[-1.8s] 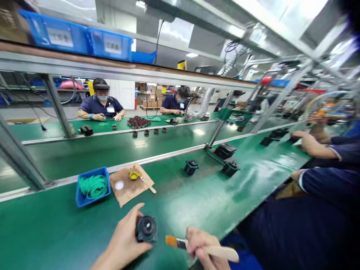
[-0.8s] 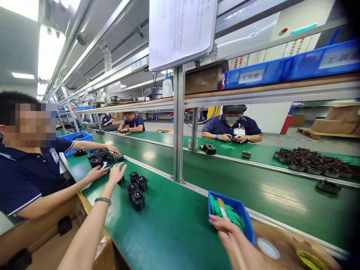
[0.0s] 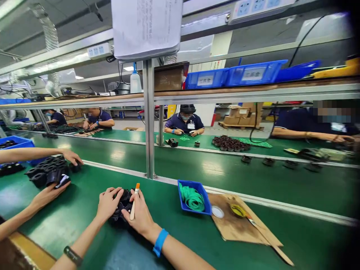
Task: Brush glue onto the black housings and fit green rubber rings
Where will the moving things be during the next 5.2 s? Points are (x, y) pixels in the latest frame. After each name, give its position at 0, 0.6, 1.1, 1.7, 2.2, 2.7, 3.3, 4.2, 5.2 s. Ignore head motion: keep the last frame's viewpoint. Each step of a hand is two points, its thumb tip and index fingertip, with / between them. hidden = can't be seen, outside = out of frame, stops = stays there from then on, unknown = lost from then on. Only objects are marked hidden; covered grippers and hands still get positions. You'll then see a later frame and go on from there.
wooden-handled glue brush: (134, 202) (205, 200) (219, 193) (236, 254) outside outside (266, 232) (277, 233) (248, 240)
black housing: (126, 212) (185, 249) (197, 253) (213, 261) (213, 261) (215, 260) (212, 261) (216, 263) outside
black housing: (115, 212) (158, 238) stops
green rubber ring: hidden hidden (200, 199) (212, 260) outside (211, 266) (209, 263) (213, 265) outside
left hand: (122, 190)/(123, 190) (156, 206)/(156, 200) (203, 269)/(197, 239) outside/(207, 252) outside outside outside/(207, 234) outside/(208, 242) outside/(206, 241)
right hand: (124, 213)/(127, 195) (195, 205)/(198, 205) (209, 195)/(215, 199) outside/(231, 262) outside outside (242, 199)/(245, 212) (271, 224)/(265, 233) (239, 235)/(236, 247)

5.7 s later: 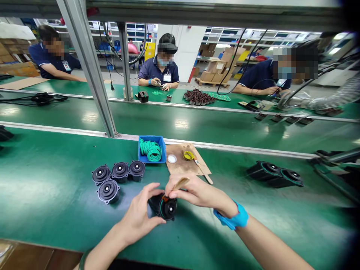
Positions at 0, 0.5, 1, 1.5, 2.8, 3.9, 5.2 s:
wooden-handled glue brush: (176, 187) (181, 206) (191, 234) (234, 204) (206, 147) (202, 149) (222, 163)
black housing: (164, 207) (162, 203) (160, 200) (162, 205) (244, 165) stops
black housing: (137, 170) (137, 170) (137, 170) (137, 170) (162, 204) stops
green rubber ring: (168, 208) (165, 203) (163, 199) (163, 204) (250, 163) stops
left hand: (163, 221)/(158, 186) (164, 214)/(158, 184) (163, 213)/(150, 178) (163, 217)/(155, 179) (158, 216)/(158, 185) (147, 166)/(152, 163) (157, 183)/(158, 186)
right hand: (171, 195)/(167, 202) (171, 207)/(169, 205) (179, 229)/(175, 230) (223, 198)/(211, 196) (206, 143)/(195, 143) (202, 145)/(195, 151) (219, 157)/(205, 156)

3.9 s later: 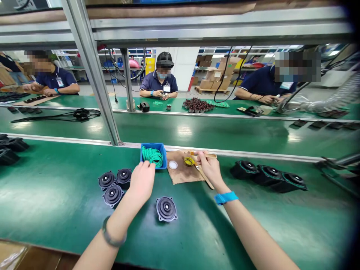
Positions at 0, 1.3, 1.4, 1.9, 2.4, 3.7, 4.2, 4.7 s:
wooden-handled glue brush: (201, 155) (218, 167) (215, 179) (190, 216) (188, 212) (205, 209) (201, 200) (195, 194)
green rubber ring: hidden (164, 196) (165, 206) (167, 212) (168, 211) (167, 208) (169, 210) (172, 216)
left hand: (149, 171)/(154, 169) (159, 188)/(160, 191) (160, 196)/(163, 198) (168, 224)/(163, 211) (162, 218)/(166, 217) (166, 218)/(159, 196) (166, 221)/(161, 198) (169, 226)/(166, 201)
right hand: (200, 151)/(195, 157) (215, 161)/(203, 161) (209, 174)/(198, 173) (185, 214)/(174, 206) (175, 223)/(175, 215) (202, 204)/(197, 215) (194, 195)/(193, 210) (189, 193)/(186, 206)

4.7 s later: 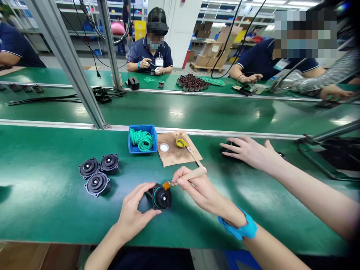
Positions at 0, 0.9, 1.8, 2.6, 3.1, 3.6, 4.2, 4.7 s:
wooden-handled glue brush: (185, 178) (181, 209) (193, 182) (237, 162) (273, 136) (190, 130) (187, 139) (194, 138)
black housing: (160, 197) (159, 197) (164, 195) (224, 177) (270, 167) stops
black housing: (98, 184) (98, 184) (98, 184) (98, 184) (97, 185) (142, 190) stops
green rubber ring: (161, 197) (163, 193) (162, 191) hidden hidden (273, 163) stops
left hand: (158, 208)/(155, 186) (162, 202)/(158, 187) (154, 197)/(156, 175) (95, 194)/(87, 174) (100, 191)/(93, 176) (137, 198)/(136, 180) (141, 196)/(137, 176) (145, 141)/(142, 139)
right hand: (179, 178)/(176, 191) (172, 207)/(170, 214) (180, 186)/(184, 181) (218, 167)/(223, 164) (233, 132)/(247, 134) (186, 128)/(182, 134) (186, 135)/(186, 142) (191, 134)/(188, 140)

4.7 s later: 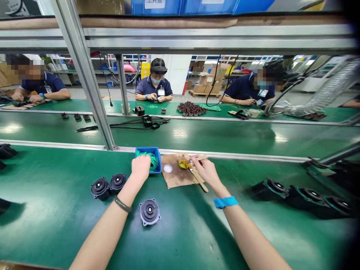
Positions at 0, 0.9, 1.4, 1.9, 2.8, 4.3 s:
wooden-handled glue brush: (196, 160) (181, 198) (169, 214) (166, 200) (174, 217) (182, 202)
left hand: (150, 162)/(148, 160) (146, 214)/(146, 204) (147, 221)/(147, 211) (148, 221)/(149, 202) (149, 219)/(150, 216) (156, 224)/(147, 199)
right hand: (192, 157)/(190, 162) (177, 196)/(169, 198) (158, 221)/(158, 219) (158, 223)/(160, 209) (162, 217)/(161, 220) (176, 196)/(176, 211)

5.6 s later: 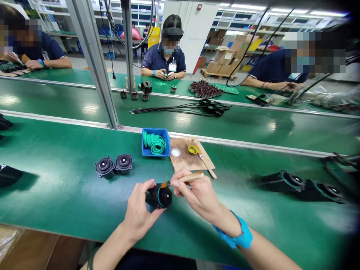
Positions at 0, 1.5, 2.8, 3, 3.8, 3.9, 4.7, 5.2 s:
wooden-handled glue brush: (182, 180) (201, 194) (157, 140) (174, 138) (185, 204) (185, 209) (197, 191) (183, 179)
black housing: (160, 197) (170, 197) (269, 178) stops
black housing: (124, 164) (124, 164) (161, 193) stops
green rubber ring: (163, 197) (171, 196) (277, 176) stops
green rubber ring: hidden hidden hidden (160, 145) (163, 196) (163, 194) stops
left hand: (162, 202)/(153, 181) (169, 210)/(163, 175) (158, 212)/(159, 180) (155, 205)/(153, 178) (154, 201)/(159, 199) (153, 202)/(161, 202) (158, 200)/(151, 186) (159, 202)/(148, 188)
right hand: (171, 179)/(175, 196) (180, 205)/(191, 196) (156, 141)/(158, 145) (164, 143)/(169, 145) (170, 203)/(175, 210) (172, 205)/(174, 216) (191, 186)/(186, 203) (183, 173)/(184, 190)

